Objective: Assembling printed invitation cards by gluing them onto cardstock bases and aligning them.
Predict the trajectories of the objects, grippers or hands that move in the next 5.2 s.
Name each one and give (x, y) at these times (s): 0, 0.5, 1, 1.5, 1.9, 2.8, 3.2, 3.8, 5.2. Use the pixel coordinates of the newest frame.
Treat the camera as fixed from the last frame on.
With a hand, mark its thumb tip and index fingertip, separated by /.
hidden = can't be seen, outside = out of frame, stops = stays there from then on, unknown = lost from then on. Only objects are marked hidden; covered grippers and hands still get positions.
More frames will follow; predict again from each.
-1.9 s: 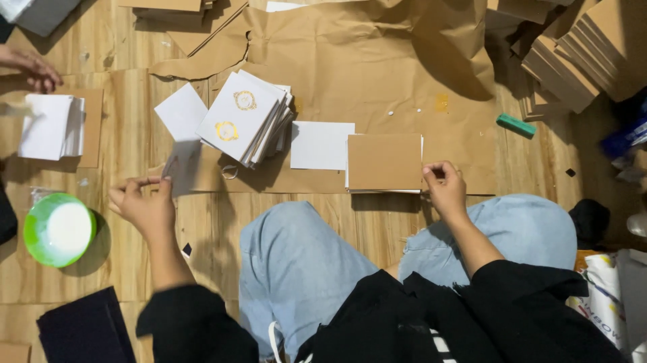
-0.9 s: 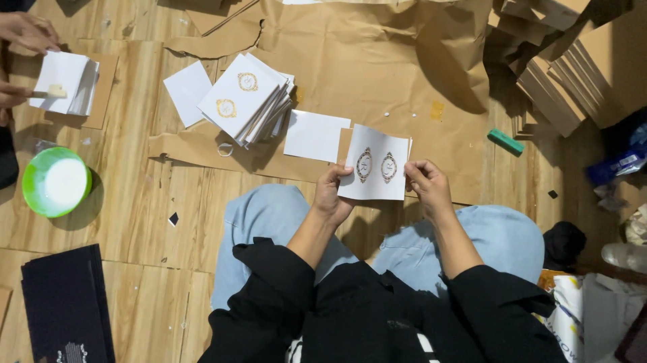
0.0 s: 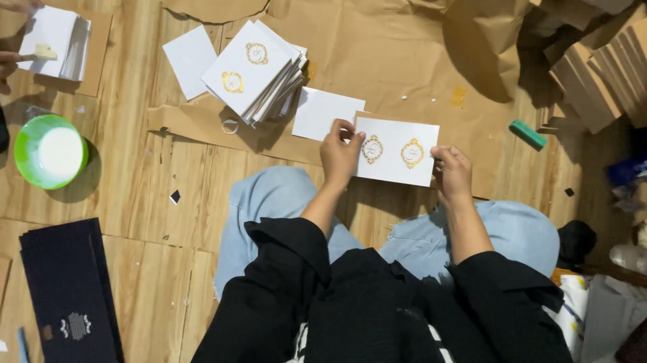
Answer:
brown cardstock base: hidden hidden hidden hidden hidden hidden hidden outside (600, 84)
left hand: (360, 135)/(351, 130) (356, 126)/(354, 124) (355, 126)/(353, 126) (355, 126)/(354, 126) (355, 126)/(355, 125) (382, 131)/(382, 106) (396, 144)/(403, 119) (400, 146)/(399, 117) (347, 112)/(333, 92)
right hand: (432, 151)/(434, 154) (426, 147)/(428, 147) (426, 146)/(428, 146) (424, 150)/(427, 150) (423, 149)/(427, 150) (409, 146)/(424, 120) (399, 151)/(412, 122) outside (592, 123)/(588, 131)

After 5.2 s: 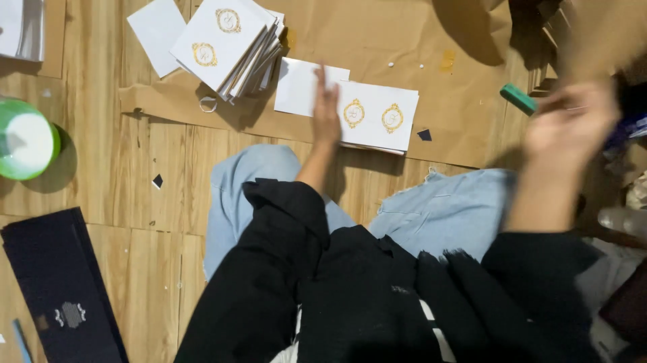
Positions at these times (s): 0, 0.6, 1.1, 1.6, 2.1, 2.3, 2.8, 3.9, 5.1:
white card with gold ornaments: (157, 35) (157, 35) (157, 35) (157, 35) (157, 35) (157, 35) (157, 35) (156, 32) (429, 134)
brown cardstock base: (602, 40) (378, 129) (378, 123) (373, 123) (381, 117) stops
left hand: (333, 85)/(317, 63) (341, 119)/(331, 103) (342, 114)/(337, 104) (290, 84)/(262, 70) (172, 76)/(142, 81) (174, 76)/(138, 76) (175, 80)/(138, 70) (179, 76)/(154, 77) (383, 148)/(395, 142)
right hand: (592, 85)/(587, 93) (407, 141)/(419, 136) (406, 138)/(419, 131) (412, 133)/(423, 127) (414, 136)/(421, 132) (416, 134)/(422, 131) (416, 134)/(423, 131) (418, 133)/(424, 131) (441, 133)/(431, 148)

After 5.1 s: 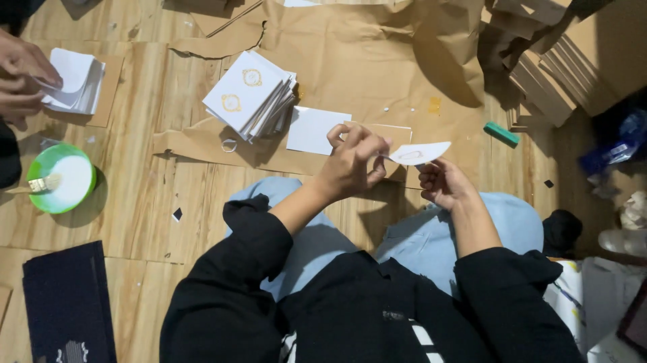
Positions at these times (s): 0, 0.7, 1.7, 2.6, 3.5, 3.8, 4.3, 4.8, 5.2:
white card with gold ornaments: (419, 153) (404, 178) (416, 129) (380, 153) (374, 144) stops
left hand: (378, 157)/(386, 147) (380, 184)/(403, 202) (337, 170)/(311, 131) (348, 143)/(344, 137) (344, 138)/(344, 131) (343, 138)/(343, 131) (342, 138)/(342, 131) (342, 141)/(324, 130) (343, 139)/(330, 142)
right hand: (431, 156)/(424, 170) (423, 163)/(424, 171) (467, 132)/(473, 144) (416, 156)/(421, 162) (411, 153)/(414, 157) (408, 155)/(412, 159) (408, 155)/(411, 160) (407, 154)/(419, 160) (415, 151)/(413, 163)

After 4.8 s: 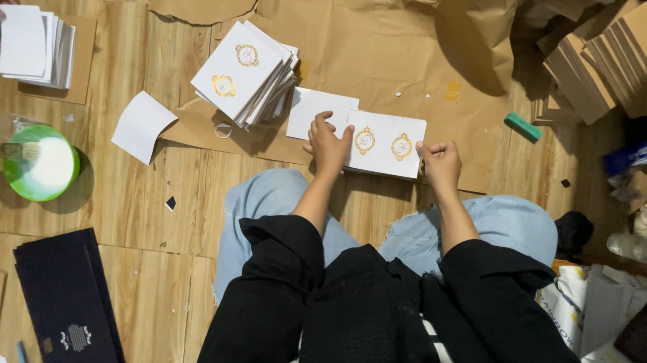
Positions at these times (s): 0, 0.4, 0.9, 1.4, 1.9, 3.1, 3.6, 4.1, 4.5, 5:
left hand: (349, 129)/(330, 115) (350, 126)/(335, 127) (387, 139)/(384, 110) (383, 136)/(372, 103) (339, 124)/(335, 101) (355, 122)/(343, 94) (353, 122)/(341, 94) (301, 131)/(308, 122) (334, 129)/(334, 134) (333, 128)/(338, 138)
right hand: (419, 145)/(431, 152) (429, 142)/(425, 155) (395, 144)/(416, 118) (406, 141)/(441, 116) outside unknown

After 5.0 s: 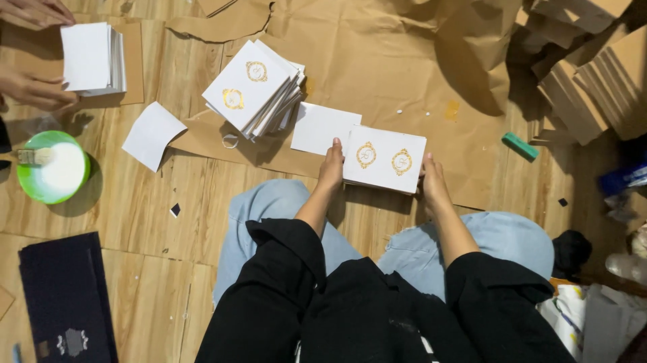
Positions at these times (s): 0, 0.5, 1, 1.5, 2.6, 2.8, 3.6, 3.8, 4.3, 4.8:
brown cardstock base: hidden hidden outside outside (392, 158) (390, 157) (382, 173) stops
plain white sheet: (326, 129) (326, 129) (326, 129) (326, 129) (326, 129) (326, 129) (326, 129) (325, 129) (338, 130) (213, 67)
left hand: (337, 138)/(341, 148) (377, 152)/(358, 125) (391, 167)/(377, 132) (376, 153)/(357, 122) (354, 154)/(349, 145) (355, 153)/(350, 144) (309, 138)/(288, 130) (306, 134)/(292, 133) (319, 130)/(316, 128) (194, 97)/(182, 100)
right hand: (427, 150)/(419, 162) (474, 131)/(483, 136) (632, 82)/(624, 113) outside (422, 164)/(430, 161) (423, 164)/(430, 160) (425, 164)/(428, 165) stops

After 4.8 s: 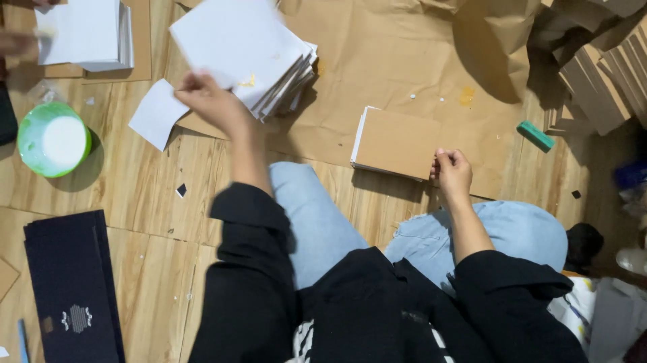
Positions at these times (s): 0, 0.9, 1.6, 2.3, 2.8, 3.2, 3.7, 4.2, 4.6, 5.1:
white card with gold ornaments: (158, 114) (158, 114) (158, 114) (158, 114) (158, 114) (158, 114) (153, 123) (347, 152) (416, 205) (451, 168)
plain white sheet: (227, 40) (197, 67) (197, 67) (197, 67) (197, 67) (197, 67) (197, 67) hidden hidden hidden
large brown kraft paper sheet: (376, 64) (376, 64) (376, 64) (376, 72) (372, 85) stops
left hand: (206, 72)/(194, 76) (365, 119)/(355, 126) (238, 133)/(237, 140) (253, 148)/(240, 157) (195, 147)/(189, 159) (155, 159)/(138, 146) (132, 145)/(120, 136) (319, 160)/(297, 135) (392, 206)/(385, 165) (385, 166)/(366, 142)
right hand: (438, 152)/(436, 155) (433, 145)/(436, 132) (484, 140)/(523, 151) (499, 173)/(511, 171) (496, 143)/(518, 136) (495, 162)/(502, 164) (487, 163)/(493, 163) (454, 168)/(469, 159) (465, 183)/(480, 181) (493, 185)/(498, 192)

